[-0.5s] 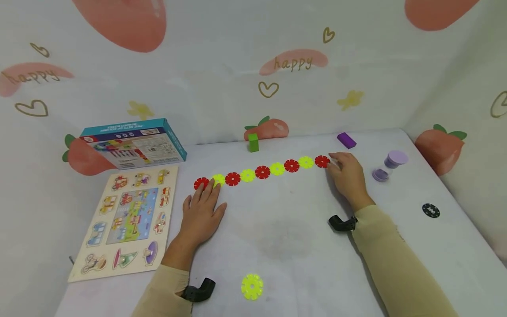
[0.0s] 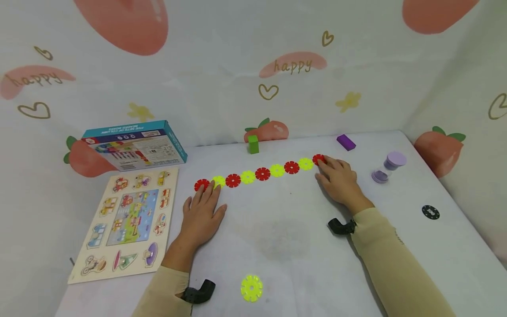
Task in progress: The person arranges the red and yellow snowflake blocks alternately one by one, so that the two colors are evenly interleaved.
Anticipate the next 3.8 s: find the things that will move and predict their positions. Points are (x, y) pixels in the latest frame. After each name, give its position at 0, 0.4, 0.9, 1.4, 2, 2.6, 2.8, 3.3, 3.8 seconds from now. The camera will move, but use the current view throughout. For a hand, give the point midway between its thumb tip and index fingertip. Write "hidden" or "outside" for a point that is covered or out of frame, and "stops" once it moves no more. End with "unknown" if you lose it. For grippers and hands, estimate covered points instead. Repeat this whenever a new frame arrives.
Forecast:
yellow snowflake block: (252, 288) (252, 288) (252, 288) (258, 247) (337, 154) (334, 157) (333, 156) (333, 161) (334, 162)
right hand: (316, 169) (311, 162) (244, 267) (256, 242) (332, 160) (328, 166) (325, 166) (326, 173) (326, 176)

